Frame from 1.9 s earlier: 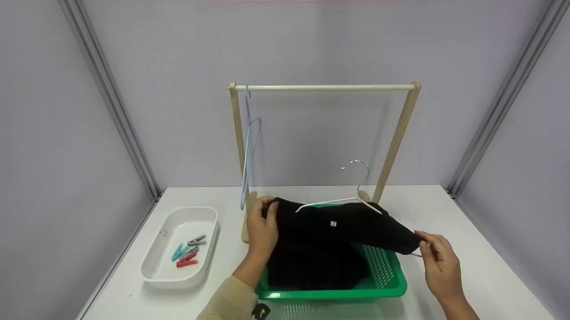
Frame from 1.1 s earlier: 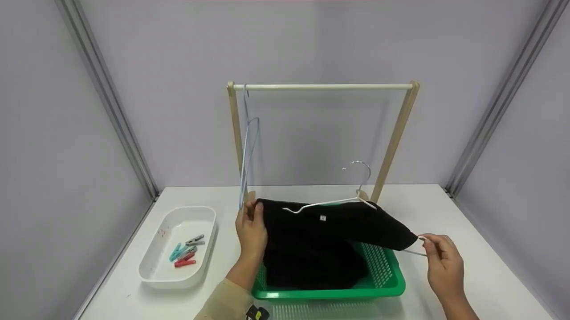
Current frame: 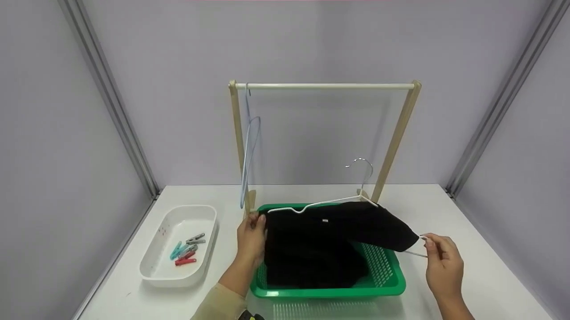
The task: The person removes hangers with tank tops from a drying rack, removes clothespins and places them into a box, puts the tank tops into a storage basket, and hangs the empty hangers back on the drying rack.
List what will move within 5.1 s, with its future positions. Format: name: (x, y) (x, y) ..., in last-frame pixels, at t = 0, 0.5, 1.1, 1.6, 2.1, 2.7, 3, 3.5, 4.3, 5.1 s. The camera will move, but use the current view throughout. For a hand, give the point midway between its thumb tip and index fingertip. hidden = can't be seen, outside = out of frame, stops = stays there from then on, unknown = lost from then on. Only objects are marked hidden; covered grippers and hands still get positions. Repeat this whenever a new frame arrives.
white wire hanger: (354, 214) (353, 215) (351, 217) (349, 208) (348, 207) (345, 208) (346, 210) (346, 208) (341, 212) (338, 214)
left hand: (262, 215) (265, 218) (265, 220) (275, 222) (280, 221) (292, 233) (289, 230) (287, 208) (296, 199) (294, 206)
right hand: (426, 238) (424, 240) (421, 242) (414, 238) (413, 235) (412, 235) (411, 236) (410, 234) (408, 235) (409, 229)

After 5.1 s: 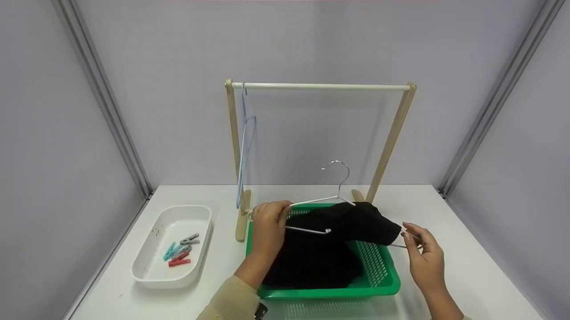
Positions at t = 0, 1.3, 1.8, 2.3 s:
white wire hanger: (334, 214) (332, 213) (326, 210) (322, 209)
right hand: (404, 229) (368, 212) (382, 211) (392, 211)

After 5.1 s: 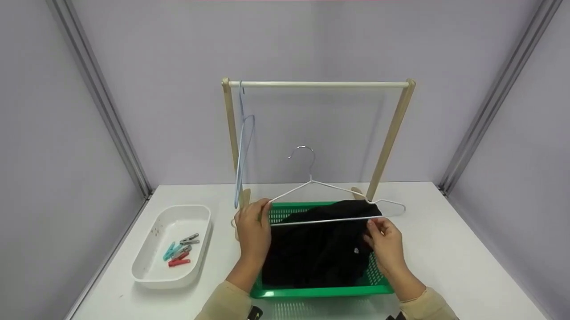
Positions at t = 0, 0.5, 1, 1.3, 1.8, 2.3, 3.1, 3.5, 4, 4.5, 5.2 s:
white wire hanger: (313, 200) (314, 200) (315, 201) (314, 202) (315, 202) (316, 203) (320, 205) (322, 206) (326, 202) (328, 199) (332, 197)
left hand: (269, 203) (270, 203) (271, 204) (271, 205) (272, 205) (272, 205) (276, 206) (278, 205) (270, 208) (261, 221) (252, 231)
right hand: (366, 221) (343, 238) (334, 251) (334, 251) (351, 234) (375, 215) (380, 209) (382, 211) (389, 209) (392, 208) (397, 208)

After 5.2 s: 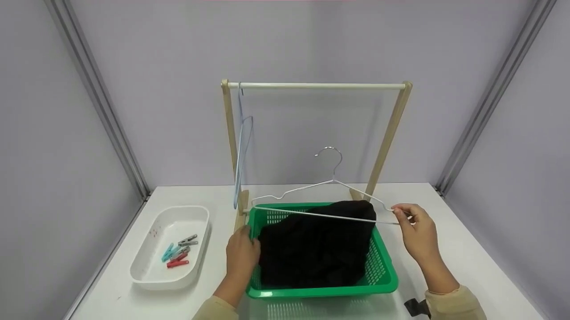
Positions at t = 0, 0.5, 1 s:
white wire hanger: (330, 197) (335, 187) (337, 164)
right hand: (394, 208) (400, 198) (406, 173)

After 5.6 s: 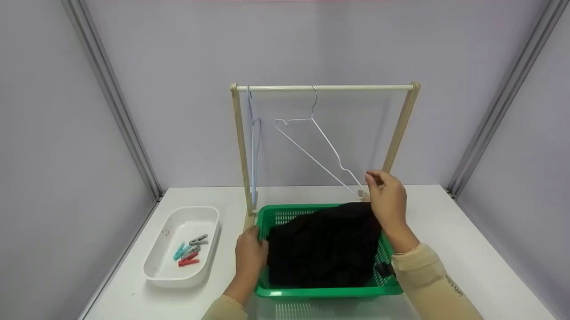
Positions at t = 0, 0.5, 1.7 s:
left hand: (262, 234) (259, 232) (251, 224)
right hand: (366, 174) (371, 183) (386, 192)

